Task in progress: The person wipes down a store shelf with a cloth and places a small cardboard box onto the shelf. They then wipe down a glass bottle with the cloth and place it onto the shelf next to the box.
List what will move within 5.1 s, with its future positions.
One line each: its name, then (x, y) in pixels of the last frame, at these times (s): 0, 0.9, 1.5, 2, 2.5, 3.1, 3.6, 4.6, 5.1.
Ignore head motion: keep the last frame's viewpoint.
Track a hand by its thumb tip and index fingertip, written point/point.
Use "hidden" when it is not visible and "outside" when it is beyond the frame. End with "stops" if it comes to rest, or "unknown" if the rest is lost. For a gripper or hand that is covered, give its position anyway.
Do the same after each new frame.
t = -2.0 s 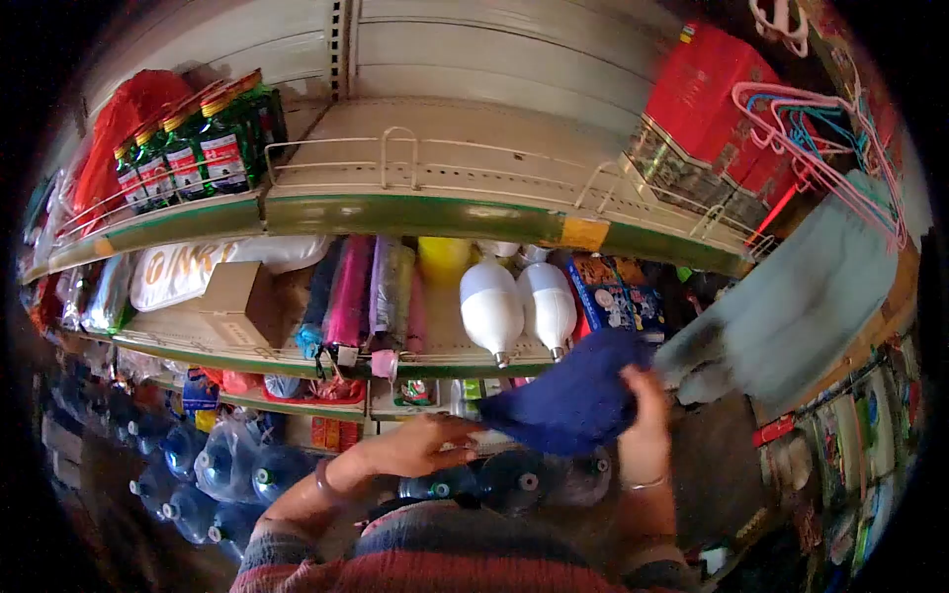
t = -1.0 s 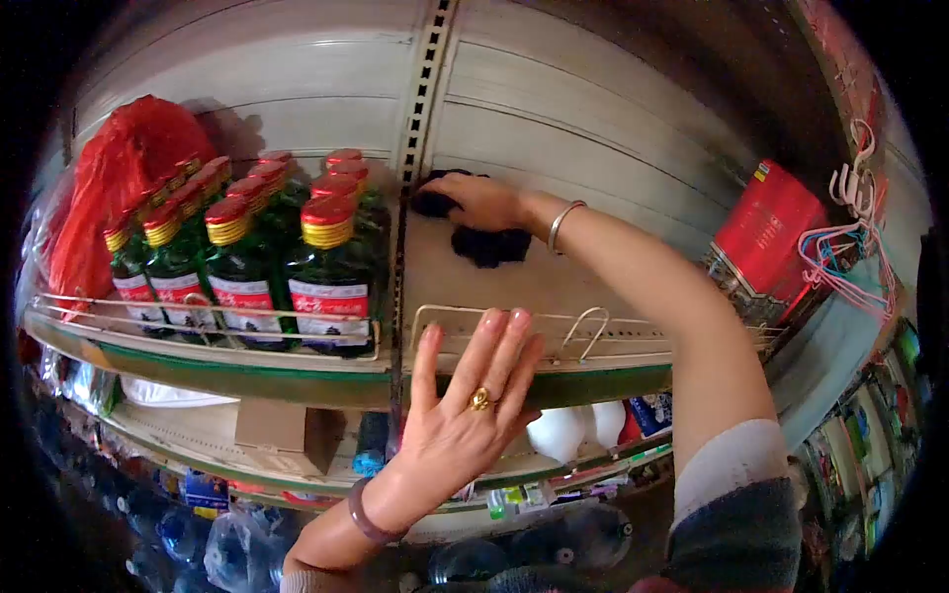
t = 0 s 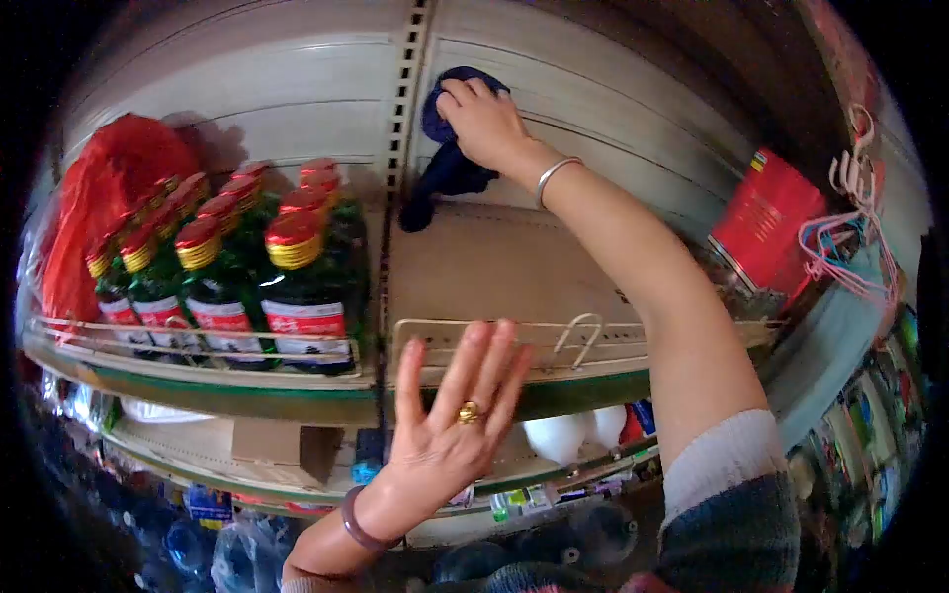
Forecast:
dark blue cloth: (452, 156) (653, 204) (651, 208) (656, 212) (574, 180) (461, 139) (651, 169) (773, 529) (732, 578)
left hand: (493, 408)/(515, 357) (484, 401)/(512, 351) (489, 409)/(504, 356) (484, 398)/(507, 359) (495, 402)/(514, 356) (492, 417)/(516, 358) (500, 432)/(525, 359) (792, 494)/(794, 493) (764, 536)/(761, 538)
right hand: (465, 120)/(451, 109) (662, 165)/(664, 147) (653, 163)/(673, 145) (662, 164)/(669, 163) (567, 124)/(569, 105) (468, 84)/(457, 77) (752, 79)/(703, 41) (786, 547)/(794, 526) (735, 585)/(741, 566)

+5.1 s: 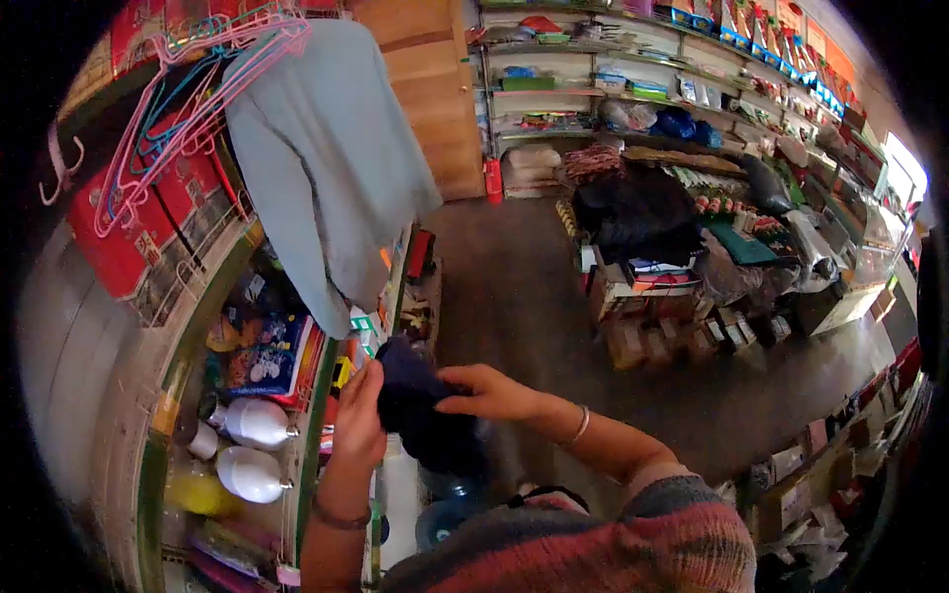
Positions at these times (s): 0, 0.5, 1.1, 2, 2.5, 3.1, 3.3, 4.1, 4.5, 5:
dark blue cloth: (423, 412) (418, 431) (449, 389) (370, 434) (358, 504) (380, 443) (394, 447) (374, 520) (303, 489) (172, 373)
left hand: (373, 362)/(390, 355) (339, 402)/(344, 392) (346, 407)/(354, 405) (459, 459)/(457, 443) (428, 490)/(435, 479) (322, 470)/(344, 441) (338, 469)/(361, 447) (338, 523)/(351, 506) (335, 514)/(324, 485) (186, 495)/(147, 470)
right hand: (438, 409)/(424, 386) (469, 351)/(458, 358) (545, 279)/(530, 269) (341, 411)/(322, 400) (307, 502)/(310, 489) (419, 353)/(422, 339) (414, 367)/(415, 355) (382, 451)/(382, 449) (337, 470)/(324, 483) (166, 344)/(154, 359)

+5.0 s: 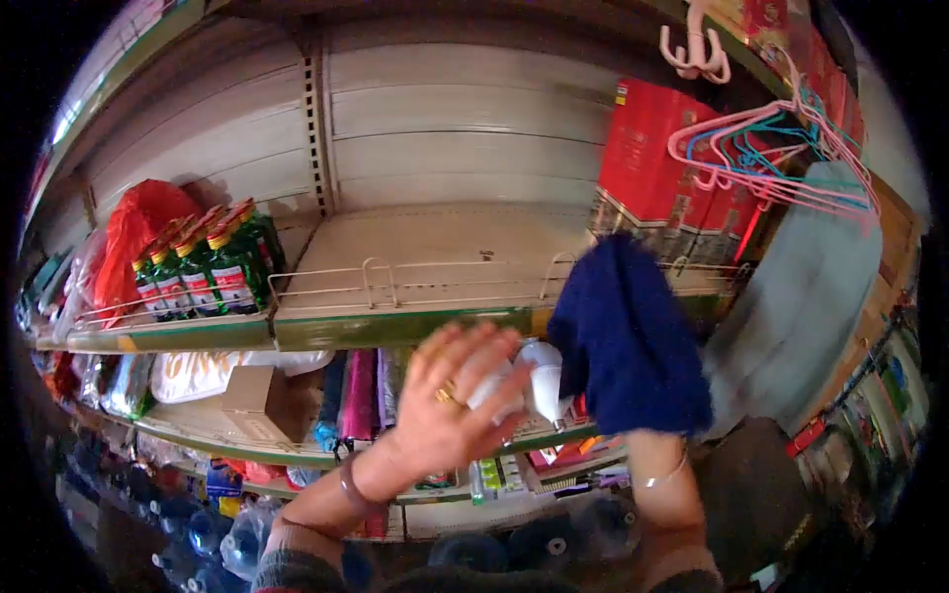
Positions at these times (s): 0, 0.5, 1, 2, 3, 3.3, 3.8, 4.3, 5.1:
dark blue cloth: (627, 338) (503, 166) (396, 82) (592, 87) (338, 94) (412, 89) (541, 89) (602, 83) (459, 69)
left hand: (512, 412)/(528, 367) (375, 328)/(373, 286) (376, 314)/(365, 260) (376, 302)/(372, 255) (380, 305)/(373, 255) (380, 308)/(373, 261) (380, 308)/(373, 260) (374, 299)/(371, 256) (375, 296)/(361, 249)
right hand: (659, 324)/(621, 302) (545, 118)/(513, 111) (369, 83)/(382, 66) (579, 79)/(590, 82) (323, 74)/(341, 62) (399, 66)/(403, 46) (526, 74)/(538, 61) (593, 74)/(609, 68) (440, 80)/(446, 55)

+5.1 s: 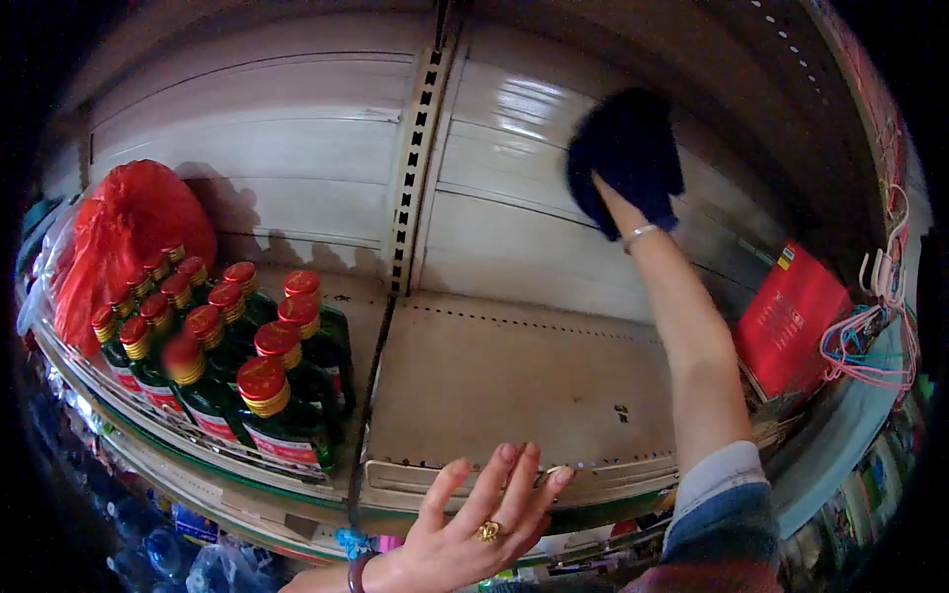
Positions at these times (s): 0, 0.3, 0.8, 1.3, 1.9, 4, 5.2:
dark blue cloth: (629, 153) (489, 117) (467, 139) (497, 124) (501, 73) hidden outside
left hand: (547, 507)/(566, 470) (536, 516)/(560, 470) (538, 526)/(558, 478) (537, 523)/(558, 474) (539, 527)/(561, 478) outside/(647, 565) outside
right hand: (601, 157)/(615, 127) (449, 89)/(461, 53) (431, 101)/(453, 69) (467, 99)/(485, 68) (477, 16)/(502, 3) unknown

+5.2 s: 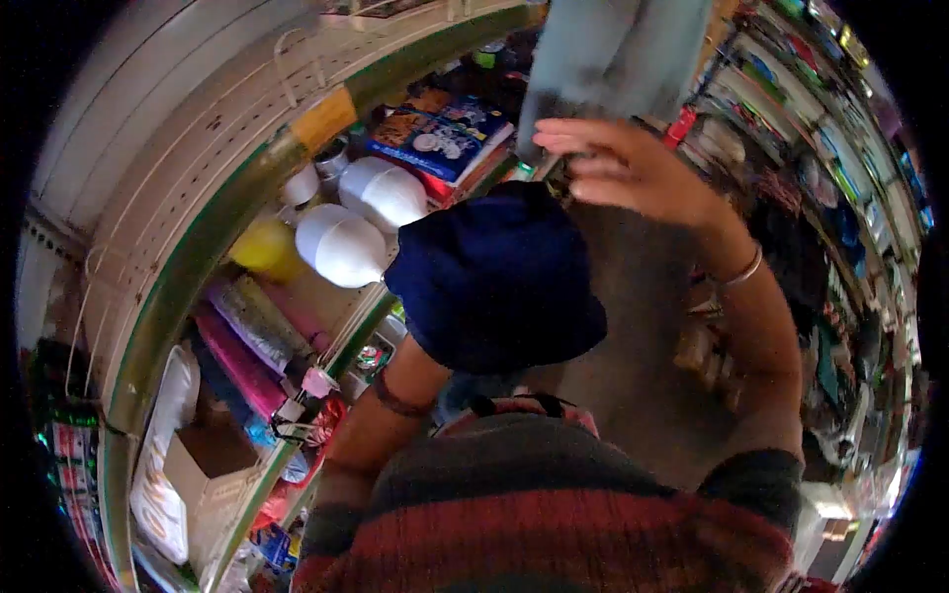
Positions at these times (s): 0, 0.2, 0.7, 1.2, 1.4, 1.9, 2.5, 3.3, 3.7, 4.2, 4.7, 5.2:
dark blue cloth: (497, 279) (465, 272) (284, 132) hidden hidden hidden hidden hidden (58, 175) outside outside (111, 100)
left hand: (481, 234)/(526, 216) (444, 230)/(479, 211) (156, 351)/(115, 323) (136, 316)/(78, 286) (137, 318)/(81, 282) (127, 316)/(78, 274) (128, 315)/(81, 275) (136, 315)/(83, 277) (138, 316)/(84, 277) (138, 317)/(82, 276) (136, 317)/(80, 282) (130, 322)/(77, 289)
right hand: (573, 214)/(538, 155) (536, 274)/(505, 194) outside/(283, 12) unknown

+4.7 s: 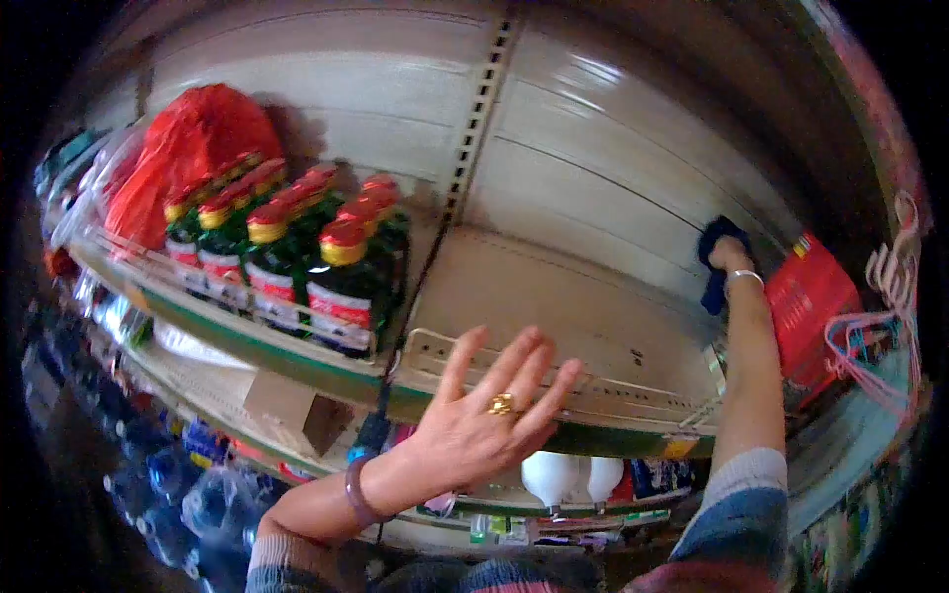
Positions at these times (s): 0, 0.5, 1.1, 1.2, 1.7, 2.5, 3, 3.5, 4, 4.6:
dark blue cloth: (719, 255) (597, 199) (518, 203) (552, 218) (682, 273) (686, 314) (481, 245) (496, 264) (486, 258) (521, 348)
right hand: (713, 257)/(719, 252) (610, 221)/(618, 203) (532, 229)/(516, 220) (562, 244)/(548, 235) (691, 258)/(691, 256) (669, 298)/(669, 298) (482, 250)/(453, 222) (475, 252)/(457, 235) (460, 252)/(447, 231) (546, 384)/(509, 371)

